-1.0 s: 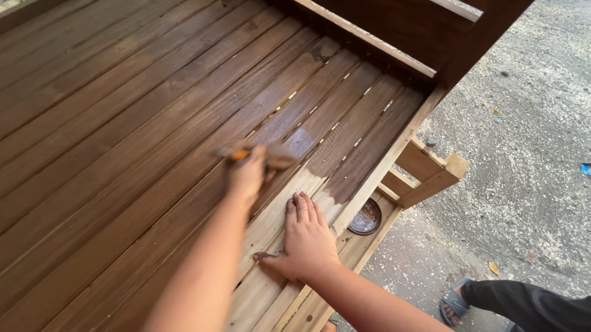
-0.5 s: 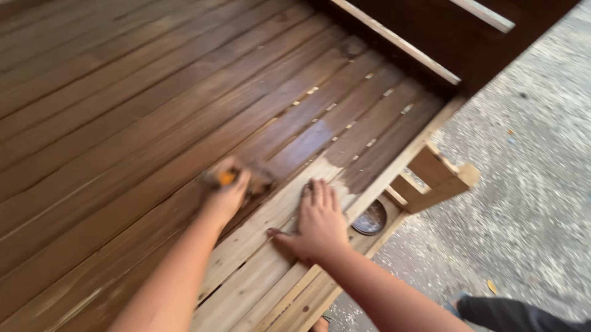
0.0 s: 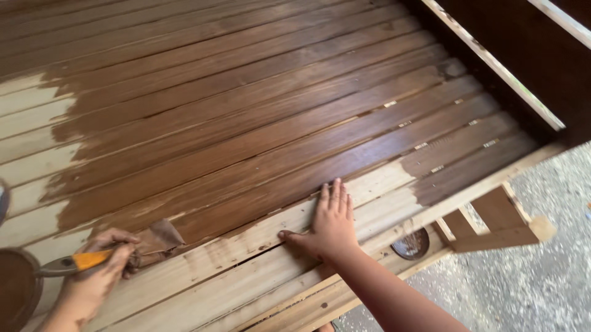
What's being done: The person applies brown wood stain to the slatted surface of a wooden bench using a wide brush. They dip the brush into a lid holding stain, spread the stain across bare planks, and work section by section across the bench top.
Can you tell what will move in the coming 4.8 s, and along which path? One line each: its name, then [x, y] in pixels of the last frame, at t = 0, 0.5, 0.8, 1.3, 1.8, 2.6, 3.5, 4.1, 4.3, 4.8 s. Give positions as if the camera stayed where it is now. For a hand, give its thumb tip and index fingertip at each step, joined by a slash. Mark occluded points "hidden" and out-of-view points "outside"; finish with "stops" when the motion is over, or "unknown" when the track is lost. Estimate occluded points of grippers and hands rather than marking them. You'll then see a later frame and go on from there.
wide paintbrush with orange and gray handle: [111, 255] [284, 172] [298, 176] [102, 272] [113, 262] [71, 241] [47, 238] [159, 198] [53, 230] [155, 187]
left hand: [129, 247]/[136, 245] [299, 169]/[297, 173] [308, 176]/[303, 176] [129, 265]/[132, 252] [124, 260]/[138, 251] [82, 228]/[90, 237] [67, 234]/[66, 217] [175, 196]/[170, 197] [77, 230]/[80, 223] [164, 191]/[160, 185]
right hand: [280, 236]/[331, 183] [294, 235]/[340, 177] [299, 232]/[346, 173] [244, 267]/[276, 190] [219, 262]/[257, 188] [207, 265]/[250, 194] [211, 262]/[248, 196] stops

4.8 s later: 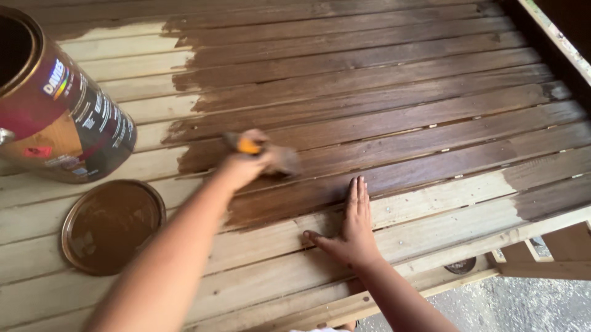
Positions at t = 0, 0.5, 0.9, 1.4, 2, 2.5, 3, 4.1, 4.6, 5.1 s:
wide paintbrush with orange and gray handle: [260, 151] [261, 156] [287, 154] [164, 173] [245, 151] [258, 141] [113, 199] [110, 241] [124, 224] [236, 226]
left hand: [268, 156]/[263, 150] [270, 153]/[266, 142] [303, 151]/[296, 142] [182, 171]/[181, 157] [261, 146]/[260, 150] [272, 134]/[270, 139] [141, 195]/[125, 193] [112, 265]/[105, 219] [125, 232]/[116, 206] [257, 225]/[259, 218]
right hand: [309, 234]/[357, 180] [309, 236]/[356, 180] [308, 236]/[355, 180] [310, 235]/[356, 178] [310, 234]/[356, 178] [310, 231]/[357, 176] [278, 234]/[307, 171] [153, 266]/[176, 189] [191, 269]/[211, 197] [423, 234]/[471, 202]

